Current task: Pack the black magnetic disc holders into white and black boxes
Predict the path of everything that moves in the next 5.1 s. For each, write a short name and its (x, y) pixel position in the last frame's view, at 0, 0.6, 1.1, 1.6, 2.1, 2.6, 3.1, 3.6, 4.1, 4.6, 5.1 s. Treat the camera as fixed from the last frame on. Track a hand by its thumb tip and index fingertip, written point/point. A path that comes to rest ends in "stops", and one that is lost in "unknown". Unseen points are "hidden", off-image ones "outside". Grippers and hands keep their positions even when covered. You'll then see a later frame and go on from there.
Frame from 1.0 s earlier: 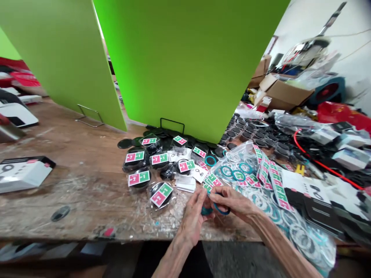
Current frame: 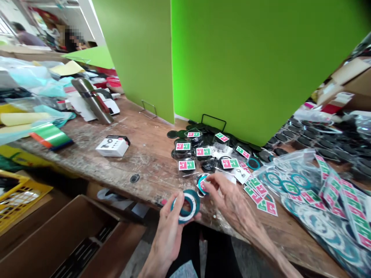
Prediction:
stack of teal rings: (187, 206) (173, 193) (160, 181) (162, 169) (166, 158) (175, 156) (194, 155) (202, 159) (214, 163) (213, 157) (220, 136)
teal ring: hidden (182, 184) (184, 169) stops
teal ring: hidden hidden hidden hidden hidden hidden hidden hidden (220, 153) (242, 150) (242, 149)
left hand: (186, 195)/(189, 199) (172, 181)/(176, 183) (160, 171)/(161, 175) (163, 159)/(164, 164) (169, 148)/(171, 151) (179, 148)/(178, 154) (195, 146)/(197, 153) (205, 148)/(204, 153) (216, 152)/(214, 158) (214, 147)/(212, 153) (198, 145)/(194, 144)
right hand: (206, 185)/(205, 187) (187, 175)/(187, 180) (184, 160)/(184, 162) (185, 146)/(186, 152) (176, 149)/(177, 154) (207, 144)/(208, 147) (201, 148)/(202, 152) (234, 154)/(235, 158) (229, 148)/(228, 153) (249, 145)/(248, 147) (225, 136)/(225, 140)

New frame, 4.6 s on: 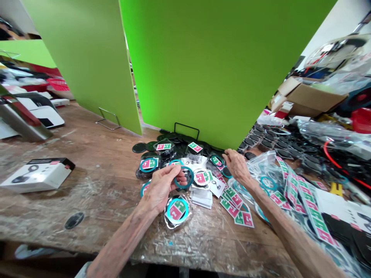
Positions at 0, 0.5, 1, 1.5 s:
stack of teal rings: (184, 178) (194, 149) (197, 147) (197, 147)
left hand: (185, 165)/(183, 172) (163, 167)/(161, 163) (126, 210)/(127, 205) (127, 207)/(128, 201)
right hand: (224, 156)/(223, 158) (199, 148)/(200, 153) (239, 179)/(237, 183) (235, 175)/(232, 172)

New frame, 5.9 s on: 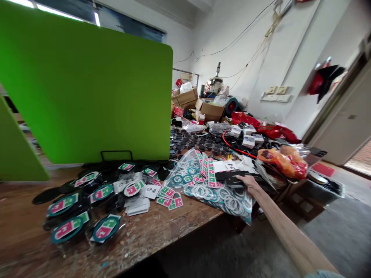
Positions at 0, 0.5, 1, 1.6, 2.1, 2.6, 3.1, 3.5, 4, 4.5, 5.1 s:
white and black box: hidden hidden (193, 207) outside outside (140, 242) (141, 240) (140, 241) (145, 240) outside outside
stack of flat white and black boxes: hidden (206, 177) (208, 187) stops

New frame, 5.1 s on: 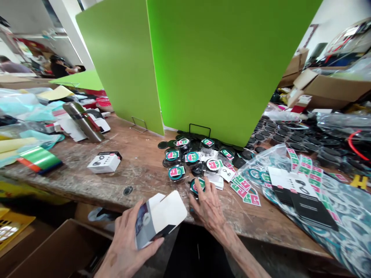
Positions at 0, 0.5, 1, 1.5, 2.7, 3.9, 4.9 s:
teal ring: (198, 185) (208, 217) (205, 202) hidden hidden hidden hidden
bagged black disc holder: (198, 187) (207, 220) (205, 204) (198, 197) (203, 199) (208, 201) (212, 198)
white and black box: (157, 221) (188, 219) (195, 207) (198, 195) (206, 198) (208, 198) (211, 197)
white instruction leaflet: (227, 174) (227, 174) (227, 174) (227, 174) (247, 168) hidden hidden
black round disc: (163, 144) (163, 144) (163, 144) (163, 144) (153, 152) hidden hidden
left hand: (157, 231)/(145, 201) (181, 244)/(187, 197) (200, 225)/(195, 188) (210, 214)/(185, 192) (152, 139)/(153, 141) (201, 199)/(200, 188) (201, 201)/(199, 186)
right hand: (195, 196)/(198, 181) (212, 236)/(203, 208) (219, 209)/(212, 194) (237, 183)/(230, 172) (254, 168)/(255, 168) (220, 195)/(208, 187) (220, 195)/(220, 179)

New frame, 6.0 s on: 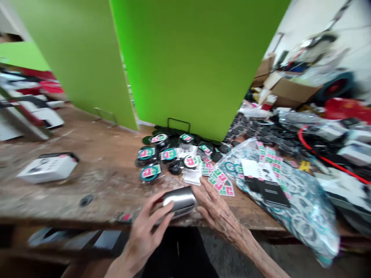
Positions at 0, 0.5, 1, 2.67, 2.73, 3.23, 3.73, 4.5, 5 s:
white and black box: (179, 202) (70, 172) stops
white and black box: (264, 181) (260, 177) (263, 185) (191, 215) (188, 216) (184, 205) (188, 207) (182, 226) (164, 207)
right hand: (207, 202)/(199, 188) (262, 177)/(275, 177) (272, 184)/(273, 185) (202, 208)/(189, 218) (208, 211)/(191, 219) (193, 215)/(181, 208) (195, 206)/(193, 186) (196, 242)/(191, 200) unknown

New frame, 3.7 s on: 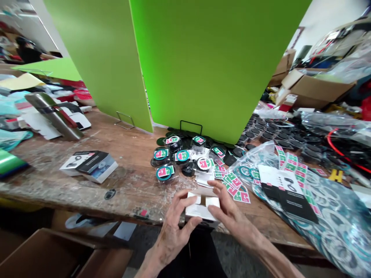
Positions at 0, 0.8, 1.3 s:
white and black box: (203, 208) (195, 229) (181, 207)
left hand: (196, 217)/(195, 198) (185, 199)/(183, 193) (178, 225)/(162, 191)
right hand: (211, 208)/(208, 188) (213, 245)/(207, 202) unknown

